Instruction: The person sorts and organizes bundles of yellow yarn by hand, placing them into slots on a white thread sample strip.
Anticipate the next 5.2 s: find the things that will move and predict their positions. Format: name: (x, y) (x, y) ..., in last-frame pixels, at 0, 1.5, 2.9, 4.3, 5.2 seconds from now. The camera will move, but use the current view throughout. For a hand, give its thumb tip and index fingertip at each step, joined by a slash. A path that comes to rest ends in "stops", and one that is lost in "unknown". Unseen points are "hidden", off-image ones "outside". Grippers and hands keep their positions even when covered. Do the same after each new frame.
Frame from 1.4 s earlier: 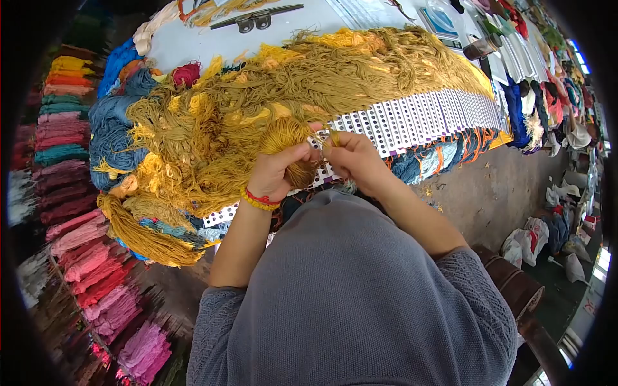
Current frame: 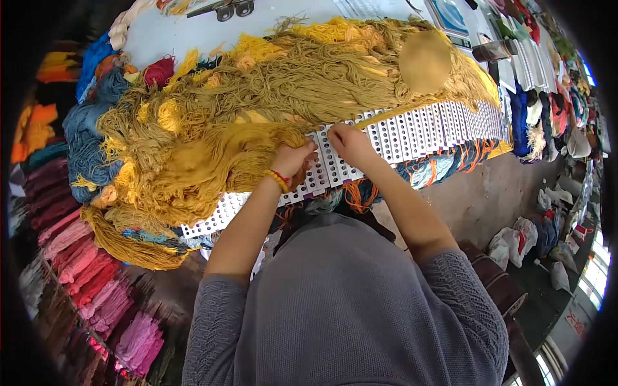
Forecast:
large mustard-yellow yarn bundle: (253, 152) (255, 149) (206, 159) (295, 180) (330, 195)
thin bunch of yellow yarn strands: (391, 113) (383, 118) (291, 142) hidden hidden
left hand: (315, 142)/(316, 143) (314, 139)/(308, 142) (255, 167)/(246, 160) (331, 155)/(327, 161) (367, 191)/(373, 173)
right hand: (332, 136)/(334, 137) (333, 140)/(338, 131) (333, 167)/(336, 150) (444, 217)/(442, 206) (367, 199)/(364, 191)

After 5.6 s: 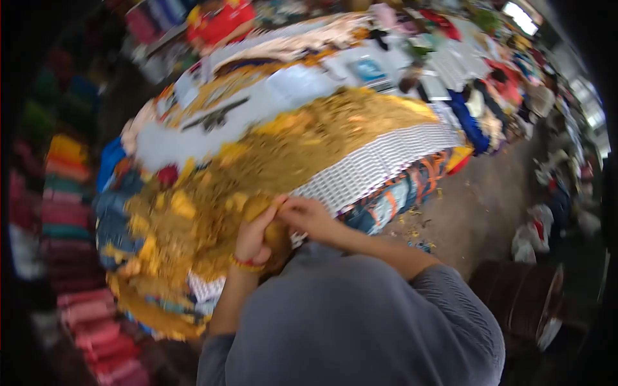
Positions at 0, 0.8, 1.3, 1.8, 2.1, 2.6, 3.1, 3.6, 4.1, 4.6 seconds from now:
left hand: (273, 207)/(286, 200) (270, 217)/(265, 197) (273, 216)/(268, 198) (275, 222)/(264, 198) (263, 218)/(268, 206) (259, 211)/(283, 205) (270, 219)/(273, 205) (270, 220)/(268, 205) (268, 219)/(268, 206) (265, 221)/(271, 214)
right hand: (283, 215)/(280, 216) (288, 222)/(286, 223) (286, 226)/(284, 224) (287, 226)/(285, 227) (291, 220)/(286, 227) (280, 229)/(279, 227) (282, 225)/(282, 228) (283, 227)/(283, 227) (282, 225)/(282, 227) (289, 223)/(284, 226)

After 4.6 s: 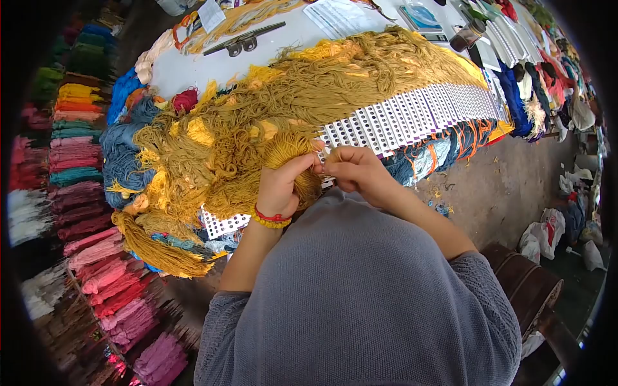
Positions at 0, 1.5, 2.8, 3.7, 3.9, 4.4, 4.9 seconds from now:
large mustard-yellow yarn bundle: (280, 152) (281, 153) (282, 161) (155, 179) (207, 139) (268, 144) (274, 144)
thin bunch of yellow yarn strands: (334, 152) (338, 155) (330, 135) (453, 85) (435, 70) (388, 100) (390, 99)
left hand: (309, 156)/(317, 147) (314, 151)/(315, 137) (259, 144)/(261, 152) (82, 157)/(87, 159) (214, 125)/(222, 121) (330, 133)/(329, 134) (327, 129)/(329, 127)
right hand: (338, 161)/(331, 164) (322, 167)/(323, 170) (359, 117)/(363, 122) (537, 58)/(532, 60) (431, 68)/(430, 75) (335, 126)/(335, 124) (337, 129)/(338, 124)

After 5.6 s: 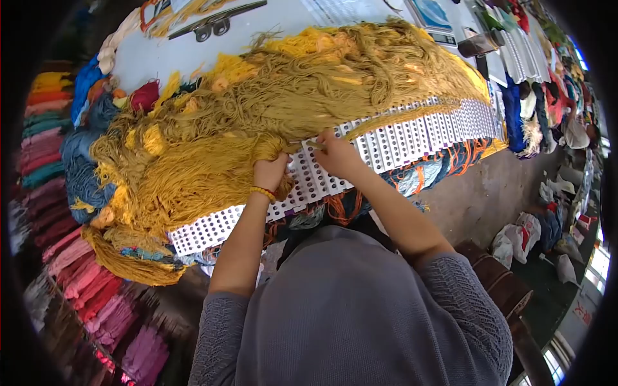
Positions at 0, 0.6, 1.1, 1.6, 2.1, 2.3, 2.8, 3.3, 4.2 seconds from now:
large mustard-yellow yarn bundle: (224, 166) (230, 170) (226, 171) (148, 184) (228, 217) (225, 241) (224, 253) (234, 249) (240, 236)
thin bunch of yellow yarn strands: (377, 124) (375, 130) (360, 128) (243, 158) hidden hidden hidden hidden hidden
left hand: (286, 153)/(289, 159) (290, 157)/(299, 155) (274, 157)/(279, 159) (107, 190)/(112, 193) (297, 202)/(320, 178) (260, 222)/(316, 197) (258, 235)/(308, 221) (278, 250)/(294, 221) (282, 244)/(281, 216)
right hand: (316, 153)/(323, 141) (320, 151)/(324, 142) (306, 160)/(313, 145) (307, 160)/(314, 145) (315, 201)/(314, 197) (303, 233)/(301, 226) (299, 249)/(297, 242) (302, 245)/(301, 241) (307, 241)/(303, 238)

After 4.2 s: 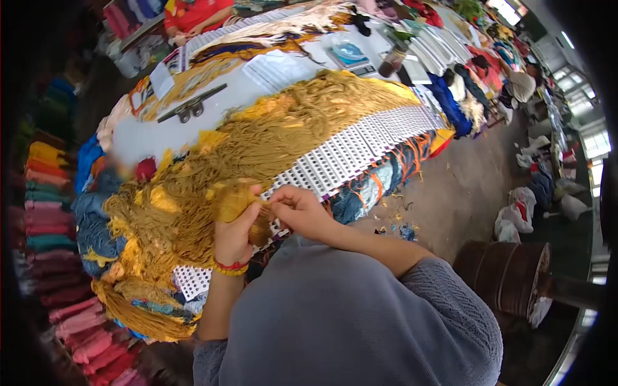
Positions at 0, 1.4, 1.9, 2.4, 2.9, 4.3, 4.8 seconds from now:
left hand: (255, 205)/(252, 187) (258, 199)/(258, 186) (263, 203)/(258, 184) (240, 201)/(263, 200) (234, 196)/(264, 187) (231, 195)/(259, 187) (248, 201)/(254, 187)
right hand: (273, 205)/(271, 206) (274, 211)/(275, 215) (278, 208)/(277, 211) (287, 186)/(276, 199) (264, 214)/(263, 211) (264, 209)/(264, 209) (270, 204)/(272, 206)

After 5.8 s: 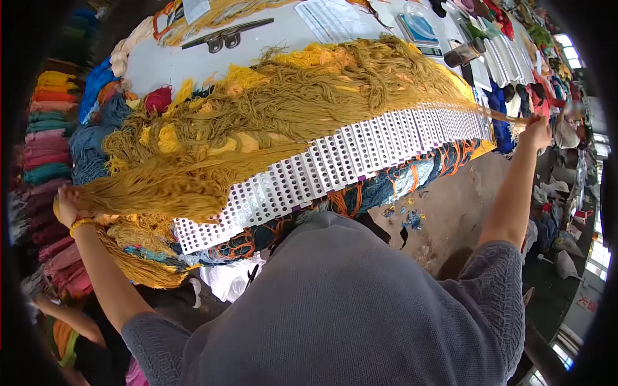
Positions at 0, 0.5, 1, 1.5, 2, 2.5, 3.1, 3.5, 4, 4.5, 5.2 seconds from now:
large mustard-yellow yarn bundle: (150, 191) (247, 160) (253, 156) (250, 158) (255, 156) (252, 158) (176, 165) (262, 162) (259, 181) (256, 193) (258, 196)
thin bunch of yellow yarn strands: (425, 108) (380, 121) (376, 123) (375, 123) (375, 123) (369, 123) (278, 149) hidden hidden hidden hidden
left hand: (66, 183)/(72, 179) (314, 145)/(315, 147) (321, 143)/(321, 143) (311, 146)/(308, 153) (311, 145)/(309, 153) (299, 147)/(305, 149) (139, 151)/(146, 155) (311, 139)/(329, 138) (294, 156)/(328, 149) (291, 175)/(324, 164) (304, 201)/(308, 175)
right hand: (534, 113)/(530, 116) (329, 142)/(329, 140) (329, 145)/(331, 140) (328, 144)/(333, 135) (331, 145)/(335, 138) (323, 151)/(327, 138) (323, 151)/(327, 138) (325, 157)/(323, 156) (323, 174)/(319, 174) (313, 195)/(312, 194) (318, 200)/(316, 202)

